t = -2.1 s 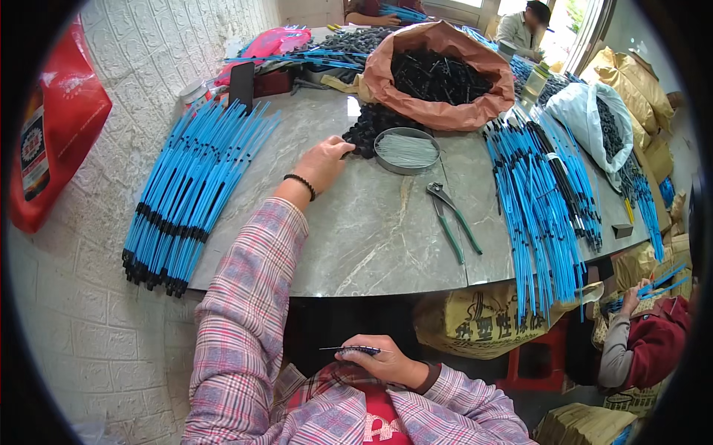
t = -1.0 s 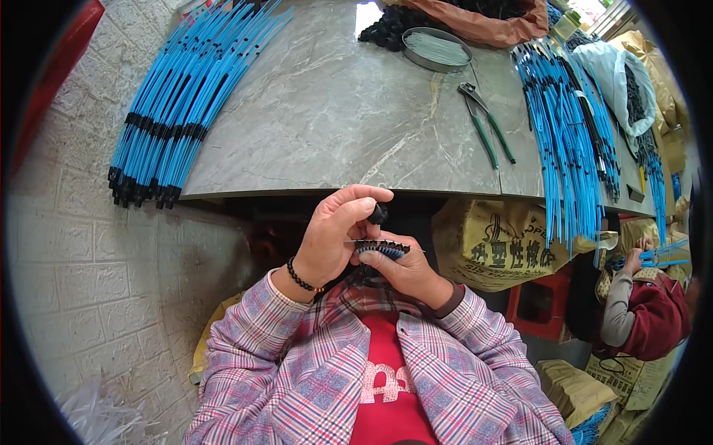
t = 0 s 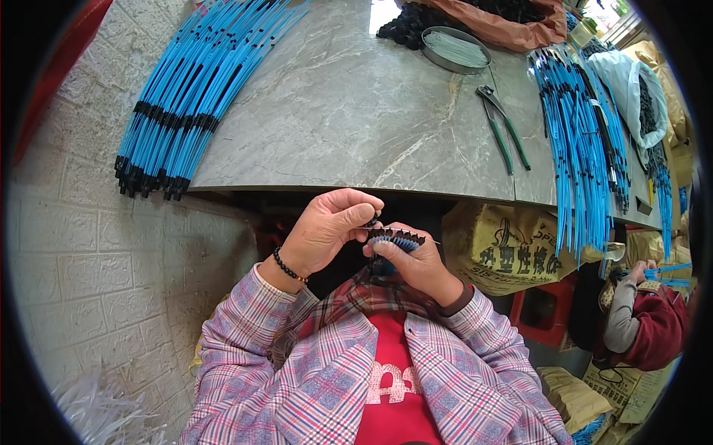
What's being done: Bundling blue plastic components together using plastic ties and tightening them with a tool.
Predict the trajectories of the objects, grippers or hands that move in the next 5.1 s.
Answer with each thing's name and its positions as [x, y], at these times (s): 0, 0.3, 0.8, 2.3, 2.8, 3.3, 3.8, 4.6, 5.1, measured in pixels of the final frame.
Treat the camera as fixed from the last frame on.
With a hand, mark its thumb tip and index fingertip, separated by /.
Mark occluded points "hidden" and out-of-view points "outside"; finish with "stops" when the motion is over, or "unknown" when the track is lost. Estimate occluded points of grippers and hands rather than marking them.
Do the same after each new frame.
bundle of blue plastic ribs on a wire: [393, 243] [392, 243] [393, 243] [377, 242] [371, 242] [366, 246] [370, 254] [389, 239] [368, 236]
small black plastic notched cap: [372, 218] [373, 219] [375, 219] [351, 233] [350, 233] [351, 239] [355, 247] [375, 221] [351, 218]
left hand: [365, 207]/[376, 202] [364, 209]/[377, 205] [369, 216]/[379, 206] [353, 253]/[359, 217] [351, 254]/[362, 219] [347, 259]/[352, 225] [351, 265]/[358, 241] [379, 238]/[381, 207] [352, 231]/[362, 208]
right hand: [377, 244]/[371, 245] [376, 245]/[370, 247] [377, 246]/[370, 247] [354, 252]/[357, 244] [358, 244]/[361, 240] [359, 249]/[367, 245] [365, 262]/[362, 251] [373, 241]/[375, 232] [370, 239]/[375, 233]

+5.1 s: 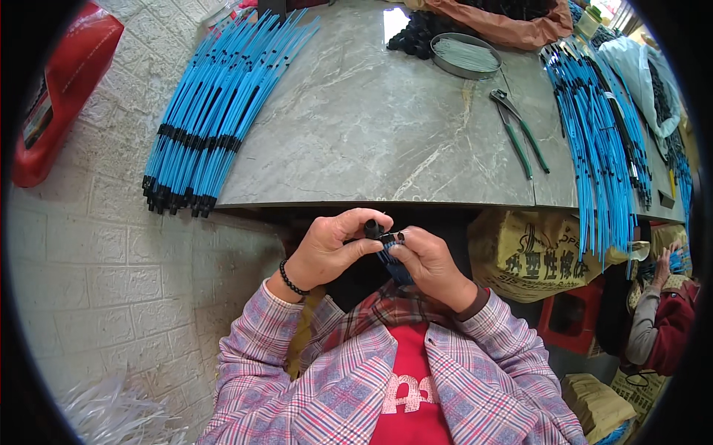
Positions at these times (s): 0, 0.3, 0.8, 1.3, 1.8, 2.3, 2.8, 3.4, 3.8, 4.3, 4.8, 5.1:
bundle of blue plastic ribs on a wire: [390, 247] [388, 249] [390, 252] [387, 256] [383, 259] [390, 264] [390, 243] [396, 258] [392, 261] [385, 258] stops
small black plastic notched cap: [373, 229] [374, 228] [370, 226] [371, 239] [364, 233] [373, 240] [383, 228] [396, 229] [388, 229] [377, 224] stops
green-handled pliers: [516, 129] [516, 129] [516, 129] [516, 129] [516, 129] [516, 129] [516, 129] [516, 129] [516, 129] [536, 125] [430, 236] [426, 235]
left hand: [375, 243]/[384, 219] [382, 251]/[389, 222] [383, 247]/[382, 220] [390, 247]/[389, 229] [382, 242]/[383, 223] [399, 240]/[391, 229] [408, 230]/[398, 193] [381, 229]/[415, 195] [371, 229]/[403, 224] [360, 217]/[393, 227] [373, 206]/[407, 209] [364, 205]/[409, 213]
right hand: [392, 249]/[397, 244] [389, 247]/[397, 246] [386, 246]/[395, 242] [382, 252]/[391, 254] [381, 252]/[388, 250] [385, 247]/[393, 233] [390, 255]/[398, 235] [407, 240]/[412, 221] [445, 211]/[452, 194] [529, 147]/[530, 142] [448, 268]/[437, 244] [442, 265]/[432, 243]

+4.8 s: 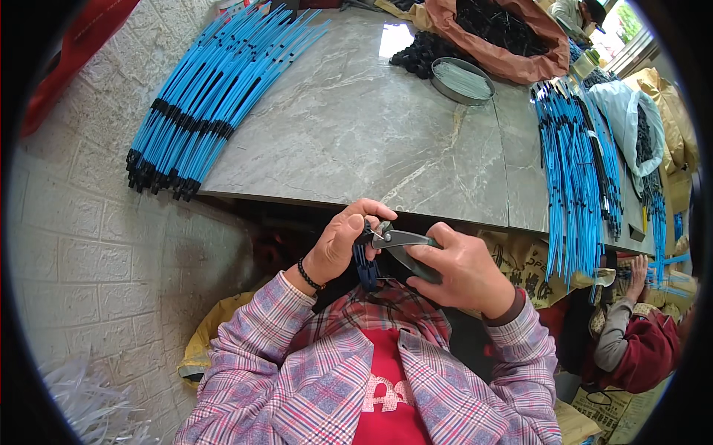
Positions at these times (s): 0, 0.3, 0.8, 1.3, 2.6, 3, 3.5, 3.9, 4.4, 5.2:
bundle of blue plastic ribs on a wire: [365, 263] [362, 265] [362, 268] [362, 277] [358, 280] [357, 276] [355, 273] [355, 274] [359, 274] [358, 253]
small black plastic notched cap: [363, 230] [361, 232] [363, 237] hidden [360, 256] [361, 249] [361, 245] [363, 246] [359, 243] [352, 237]
green-handled pliers: [410, 246] [405, 245] [383, 258] [404, 280] [390, 275] [401, 258] [396, 256] [397, 257] [401, 258] [429, 215]
left hand: [361, 212]/[390, 218] [353, 210]/[390, 222] [354, 207]/[387, 228] [370, 223]/[395, 245] [361, 226]/[390, 246] [359, 219]/[390, 241] [358, 216]/[389, 238] [361, 217]/[389, 240] [359, 213]/[390, 232] [368, 231]/[376, 230]
right hand: [423, 278]/[415, 254] [417, 274]/[410, 253] [376, 276]/[384, 260] [407, 310]/[406, 301] [393, 316]/[391, 288] [417, 283]/[408, 260] [408, 282]/[400, 260] [407, 277]/[402, 257] [402, 276]/[419, 271] [431, 234]/[450, 228]

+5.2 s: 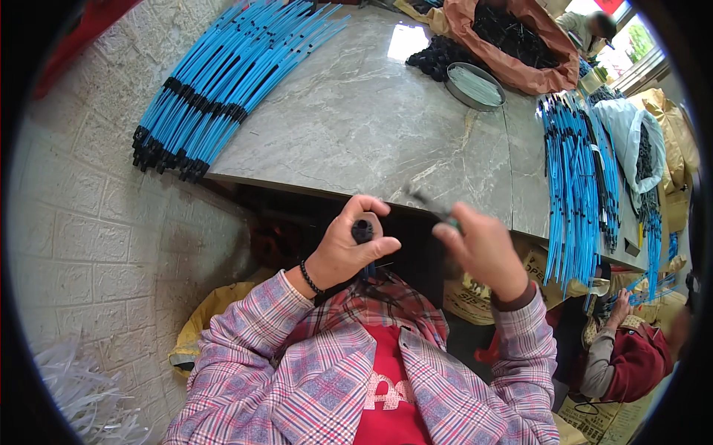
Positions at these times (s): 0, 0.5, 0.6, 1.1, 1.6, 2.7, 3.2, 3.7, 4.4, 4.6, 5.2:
bundle of blue plastic ribs on a wire: [367, 247] [318, 236] [361, 244] [488, 303] [399, 283] [399, 298] [393, 303] [393, 300] [395, 296] stops
green-handled pliers: [439, 214] [495, 163] stops
left hand: [378, 225]/[386, 225] [84, 211]/[110, 217] [103, 197]/[127, 206] [361, 258]/[364, 241] [393, 302]/[400, 260] [392, 300]/[382, 292] [386, 294]/[378, 293] [386, 285]/[380, 288] [389, 293]/[388, 291] [390, 292]/[390, 287] [381, 284]/[384, 280]
right hand: [439, 232]/[457, 228] [479, 209]/[492, 198] [446, 245]/[458, 224] [413, 287]/[432, 262] [388, 308]/[393, 287] [422, 292]/[405, 294] [408, 309]/[404, 303] [412, 305]/[407, 298] [412, 292]/[409, 288] [411, 285]/[409, 280] [415, 296]/[409, 268]

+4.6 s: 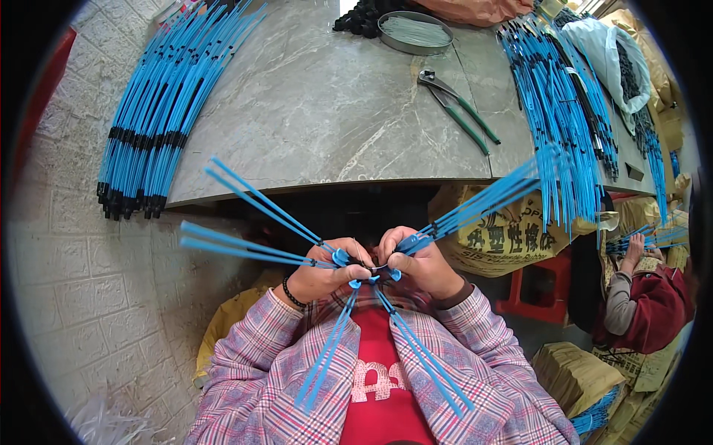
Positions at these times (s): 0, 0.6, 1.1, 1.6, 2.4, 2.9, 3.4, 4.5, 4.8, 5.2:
bundle of blue plastic ribs on a wire: [370, 274] [371, 271] [349, 264] [337, 252] [345, 261] [368, 273] [383, 300] [391, 299] [394, 295] [388, 288]
black plastic hub with long stem: hidden hidden hidden hidden outside [395, 128] [384, 265] [389, 277] [388, 273] [383, 270]
left hand: [368, 273]/[368, 267] [358, 266]/[362, 260] [335, 258]/[345, 257] [332, 248]/[340, 250] [335, 258]/[341, 258] [360, 269]/[365, 266] [373, 297]/[376, 290] [377, 290]/[378, 281] [380, 288]/[378, 275] [381, 283]/[377, 267]
right hand: [389, 261]/[387, 255] [392, 273]/[383, 243] [448, 23]/[450, 18] outside outside [402, 157]/[388, 129] [384, 278]/[374, 262] [394, 278]/[385, 268] [395, 274]/[388, 266] [388, 268]/[390, 262]

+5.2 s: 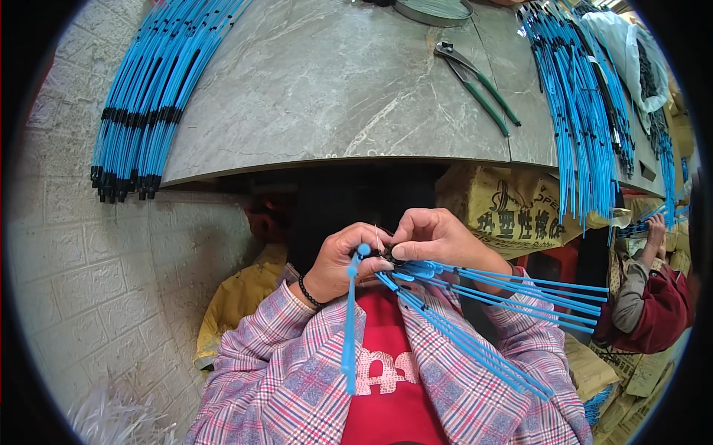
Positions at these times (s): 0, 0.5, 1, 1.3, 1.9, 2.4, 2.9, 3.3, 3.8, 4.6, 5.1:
left hand: [388, 268]/[385, 251] [379, 267]/[378, 247] [382, 268]/[380, 246] [385, 270]/[384, 247] [387, 274]/[391, 244] [388, 270]/[386, 246] [387, 266]/[386, 242] [389, 268]/[387, 243] [387, 260]/[388, 228] [385, 269]/[389, 237] [382, 274]/[386, 251]
right hand: [396, 253]/[398, 247] [403, 253]/[396, 244] [387, 272]/[390, 251] [387, 259]/[393, 248] [392, 256]/[399, 249] [392, 247]/[396, 244] [394, 241]/[400, 239] [400, 250]/[404, 244] [390, 242]/[394, 240] [398, 267]/[400, 216] [393, 272]/[396, 249]

